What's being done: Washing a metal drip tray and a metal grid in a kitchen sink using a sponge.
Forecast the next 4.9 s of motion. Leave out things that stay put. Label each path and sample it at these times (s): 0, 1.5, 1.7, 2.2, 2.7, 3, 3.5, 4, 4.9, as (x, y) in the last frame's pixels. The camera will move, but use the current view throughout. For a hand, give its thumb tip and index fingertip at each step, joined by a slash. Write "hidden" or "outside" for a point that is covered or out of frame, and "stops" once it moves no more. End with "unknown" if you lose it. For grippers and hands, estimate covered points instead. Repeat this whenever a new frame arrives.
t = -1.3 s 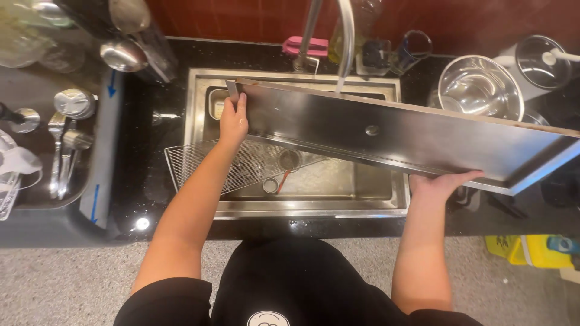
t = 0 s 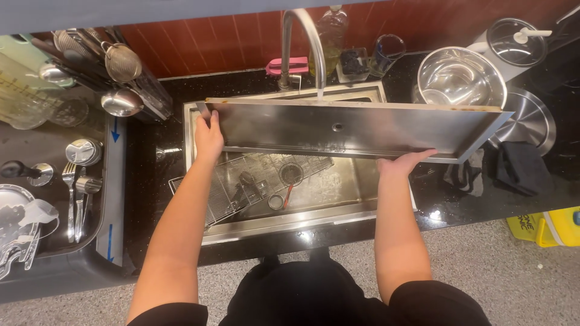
long stainless steel drip tray: (344, 129) (428, 154) (434, 150) (444, 134) (303, 147) (282, 142) (258, 131) (259, 132) (262, 142)
left hand: (215, 113)/(215, 115) (317, 147)/(305, 147) (331, 152)/(322, 154) (359, 170)/(357, 136) (268, 172)/(308, 153) (236, 151)/(282, 147) (210, 137)/(244, 130) (206, 140)/(235, 131) (203, 166)/(220, 139)
right hand: (438, 151)/(413, 135) (544, 187)/(547, 173) (565, 181)/(563, 168) (464, 185)/(487, 175) (317, 192)/(327, 160) (298, 172)/(298, 152) (299, 142)/(311, 126) (249, 143)/(242, 120) (329, 124)/(323, 132)

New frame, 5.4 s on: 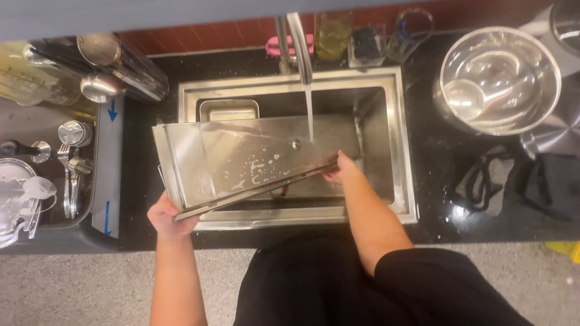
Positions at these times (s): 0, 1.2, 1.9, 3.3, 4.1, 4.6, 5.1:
long stainless steel drip tray: (258, 161) (187, 178) (174, 197) (317, 141) (408, 101) (441, 107) (400, 95)
left hand: (171, 210)/(190, 179) (67, 263)/(76, 224) (34, 268)/(41, 246) (197, 182)/(198, 167) (274, 137)/(275, 126) (292, 117)/(298, 105) (257, 107)/(260, 89)
right hand: (339, 152)/(330, 161) (304, 154)/(291, 152) (294, 184)/(267, 175) (449, 140)/(435, 124) (560, 126)/(538, 112) outside (541, 131)/(515, 107)

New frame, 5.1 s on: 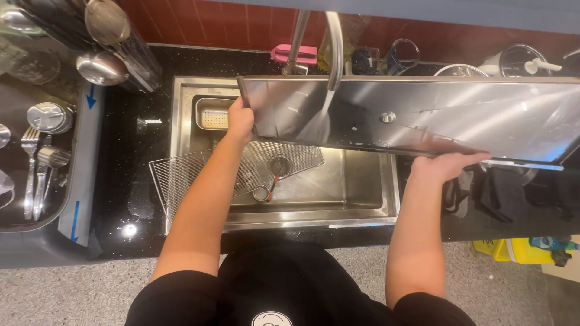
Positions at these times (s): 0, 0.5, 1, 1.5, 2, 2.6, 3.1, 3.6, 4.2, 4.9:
long stainless steel drip tray: (390, 117) (360, 97) (342, 84) (325, 79) (319, 84) (312, 85) (307, 84) (372, 102) (441, 130) (468, 137)
left hand: (253, 112)/(258, 94) (223, 123)/(225, 104) (216, 126)/(214, 108) (207, 132)/(203, 116) (205, 142)/(201, 126) (204, 151)/(198, 135) (201, 155)/(193, 136) (243, 143)/(244, 130) (294, 120)/(301, 107) (325, 97)/(327, 96)
right hand: (490, 155)/(469, 136) (462, 113)/(440, 101) (448, 82)/(425, 74) (429, 68)/(407, 62) (427, 67)/(401, 61) (421, 60)/(398, 59) (419, 56)/(394, 54) (480, 106)/(457, 98) outside/(560, 153) outside

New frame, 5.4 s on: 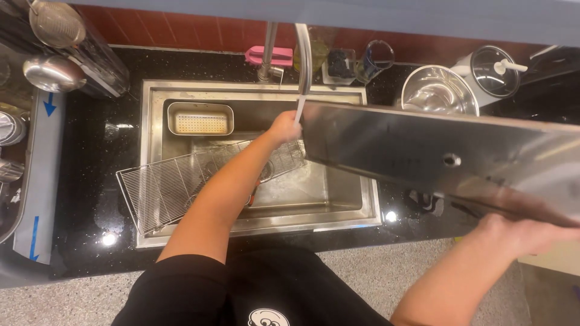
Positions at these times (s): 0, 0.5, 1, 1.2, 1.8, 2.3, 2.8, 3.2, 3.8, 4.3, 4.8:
long stainless steel drip tray: (449, 158) (440, 186) (439, 194) (443, 195) (380, 181) outside outside outside outside outside outside
metal faucet handle: (276, 73) (272, 72) (276, 68) (268, 62) (268, 64) (268, 64) hidden hidden hidden hidden hidden
left hand: (299, 126)/(305, 122) (286, 85)/(280, 84) (293, 76)/(288, 75) (291, 72)/(286, 69) (306, 255)/(285, 189) (145, 294)/(176, 257) outside outside outside outside outside
right hand: outside/(566, 187) outside outside outside (461, 218)/(433, 176) outside outside outside outside outside outside

